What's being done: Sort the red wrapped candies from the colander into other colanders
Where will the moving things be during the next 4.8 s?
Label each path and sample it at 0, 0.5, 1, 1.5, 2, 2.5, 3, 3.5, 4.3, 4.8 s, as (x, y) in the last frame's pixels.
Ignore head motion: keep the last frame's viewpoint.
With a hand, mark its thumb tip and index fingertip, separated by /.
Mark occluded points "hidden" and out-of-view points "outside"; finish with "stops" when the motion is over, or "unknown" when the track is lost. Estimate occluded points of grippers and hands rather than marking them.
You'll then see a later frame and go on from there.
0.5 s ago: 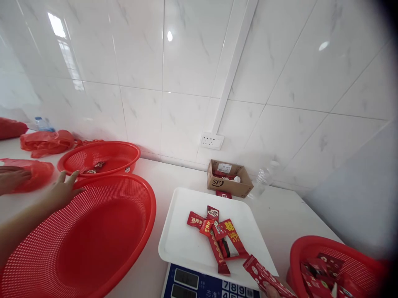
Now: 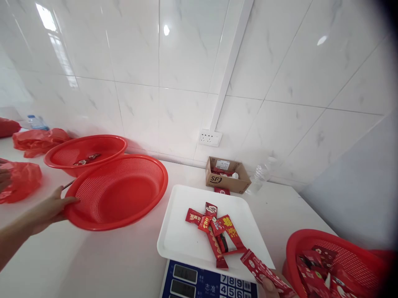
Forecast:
red polka-dot candy: hidden (264, 276) (263, 277) (261, 275) (249, 239) (249, 238) (250, 239) (250, 239) (262, 241) (266, 245)
red plastic colander: (117, 192) (141, 170) stops
small red candy: (194, 217) (194, 217) (194, 217) (200, 217) (185, 219) hidden hidden hidden hidden hidden
long red candy stick: (216, 248) (216, 248) (216, 248) (216, 248) (216, 248) (216, 248) (217, 247) (189, 197) (163, 182) (163, 182)
red and yellow snack packet: (228, 235) (228, 235) (228, 235) (228, 235) (228, 235) (228, 235) (228, 235) (228, 235) (228, 235) (240, 243)
left hand: (84, 189)/(75, 183) (140, 200)/(137, 190) (171, 220)/(170, 205) (202, 231)/(209, 227) (187, 220)/(190, 215) (189, 208)/(193, 193) (213, 251)/(212, 237) (187, 200)/(180, 201) (221, 217)/(224, 203) (245, 245)/(245, 232)

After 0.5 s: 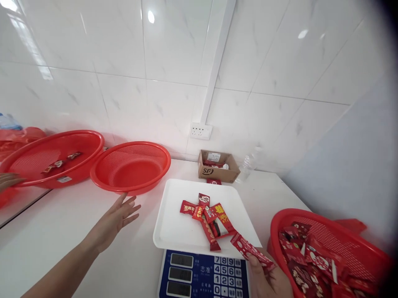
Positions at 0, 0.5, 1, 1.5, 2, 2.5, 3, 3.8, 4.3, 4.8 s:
red polka-dot candy: (252, 252) (251, 253) (248, 252) (238, 222) (238, 222) (239, 222) (239, 223) (249, 223) (253, 226) (254, 229)
small red candy: (188, 208) (188, 208) (194, 208) (180, 211) hidden hidden hidden hidden hidden hidden
long red candy stick: (209, 233) (209, 233) (209, 233) (209, 233) (209, 233) (211, 233) (181, 190) (155, 177) stops
red and yellow snack packet: (220, 221) (220, 221) (220, 221) (220, 221) (220, 221) (220, 221) (220, 221) (220, 221) (231, 227) (173, 170)
left hand: (133, 197)/(130, 188) (166, 213)/(164, 200) (196, 220)/(203, 216) (182, 212)/(184, 207) (182, 200)/(186, 186) (207, 237)/(206, 225) (180, 193)/(174, 195) (213, 205)/(216, 193) (235, 228)/(235, 217) (177, 172)/(175, 167)
right hand: (247, 252)/(241, 259) (248, 254)/(242, 260) (247, 252)/(240, 257) (240, 224)/(232, 225) (239, 225)/(232, 227) (239, 225)/(232, 226) (239, 225)/(233, 229) (250, 226)/(240, 232) (256, 230)/(244, 236) (254, 233)/(244, 238)

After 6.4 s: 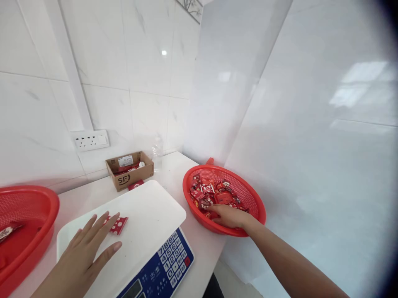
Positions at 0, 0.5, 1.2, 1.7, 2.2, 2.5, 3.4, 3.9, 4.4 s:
maroon Sweet Sugar candy: hidden hidden hidden hidden (162, 200) (124, 224) (124, 237) (124, 243) (124, 240)
dark brown patterned candy: hidden hidden hidden hidden (179, 194) (143, 210) (151, 218) (153, 223) (151, 220)
left hand: (115, 241)/(119, 215) (104, 244)/(109, 219) (101, 244)/(108, 217) (115, 252)/(123, 223) (118, 240)/(118, 212) (118, 228)/(125, 214) (104, 234)/(108, 249) (98, 243)/(107, 256) (108, 242)/(110, 243)
right hand: (214, 220)/(205, 209) (205, 220)/(195, 198) (204, 206)/(203, 201) (201, 205)/(201, 202) (165, 199)/(166, 191) (121, 228)/(122, 215) (129, 227)/(135, 237) (130, 234)/(142, 240) (129, 231)/(136, 239)

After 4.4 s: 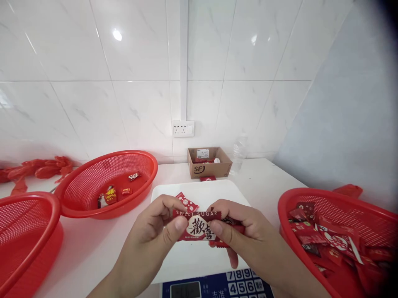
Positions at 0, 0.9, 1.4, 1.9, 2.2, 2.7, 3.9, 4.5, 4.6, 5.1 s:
maroon Sweet Sugar candy: (198, 226) (196, 225) (201, 232) (195, 228) (187, 233) (189, 225) (177, 235) stops
orange-red candy with gold characters: (218, 243) (225, 218) (228, 219) (231, 207) (225, 204) (215, 207) (207, 222) (195, 221) (195, 221) (194, 226)
dark brown patterned candy: (233, 223) (241, 212) (244, 213) (250, 201) (240, 199) (225, 203) (220, 218) (227, 223) (228, 226) (228, 233)
left hand: (185, 216)/(185, 219) (188, 230)/(193, 229) (187, 236)/(196, 241) (186, 234)/(189, 231) (181, 222)/(185, 233) (187, 234)/(196, 240) (201, 222)/(199, 233) (177, 213)/(175, 227) (177, 212)/(176, 225) (195, 225)/(197, 235)
right hand: (205, 219)/(209, 234) (225, 209)/(217, 208) (224, 212)/(219, 209) (233, 195)/(226, 193) (223, 193)/(218, 192) (211, 198)/(205, 198) (207, 217)/(195, 208) (207, 219)/(206, 227) (208, 219)/(208, 234) (205, 235)/(204, 239)

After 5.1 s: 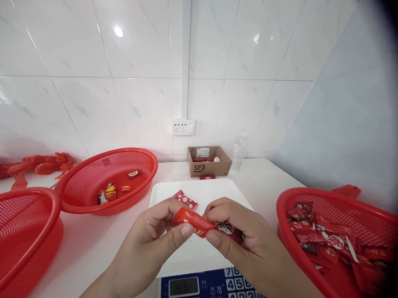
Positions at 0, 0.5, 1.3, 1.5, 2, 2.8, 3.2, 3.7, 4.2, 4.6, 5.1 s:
orange-red candy with gold characters: (194, 222) (198, 234) (195, 236) (194, 232) (191, 223) (187, 246) (191, 245) (204, 245) (209, 251) (205, 242) (203, 246)
dark brown patterned candy: (228, 229) (228, 234) (229, 242) (229, 244) (232, 223) (227, 244) (231, 244) (234, 245) hidden hidden hidden
left hand: (195, 221)/(197, 231) (204, 240)/(201, 236) (199, 233)/(199, 249) (199, 231)/(198, 241) (194, 227)/(187, 212) (201, 242)/(183, 264) (206, 245)/(193, 264) (203, 241)/(206, 254) (201, 243)/(212, 252) (194, 236)/(199, 250) (200, 251)/(210, 247)
right hand: (204, 231)/(203, 235) (205, 234)/(206, 245) (198, 250)/(205, 253) (199, 244)/(201, 245) (219, 219)/(205, 211) (206, 239)/(206, 254) (209, 237)/(208, 253) (203, 255)/(211, 257) (202, 258)/(216, 279) (206, 252)/(202, 248) (208, 245)/(198, 247)

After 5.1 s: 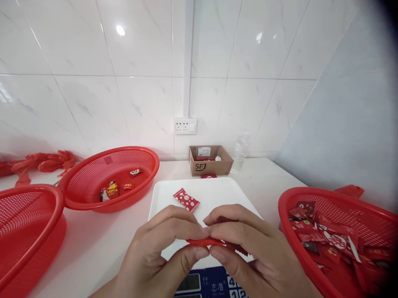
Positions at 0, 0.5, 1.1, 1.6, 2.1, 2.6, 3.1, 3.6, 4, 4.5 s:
orange-red candy with gold characters: (206, 242) (203, 244) (200, 239) (204, 241) (204, 238) (202, 240) (198, 225) (203, 229) (214, 251) (212, 250)
left hand: (204, 246)/(213, 242) (199, 242)/(207, 244) (203, 243)/(207, 242) (202, 237)/(203, 241) (189, 229)/(192, 235) (184, 229)/(187, 234) (201, 229)/(199, 231) (201, 231)/(200, 234) (218, 257)/(211, 276) (205, 244)/(205, 278)
right hand: (211, 241)/(202, 242) (217, 241)/(202, 246) (217, 239)/(207, 246) (215, 242)/(206, 243) (219, 234)/(214, 244) (217, 238)/(211, 246) (214, 231)/(211, 241) (213, 227)/(217, 248) (223, 252)/(224, 266) (220, 232)/(219, 262)

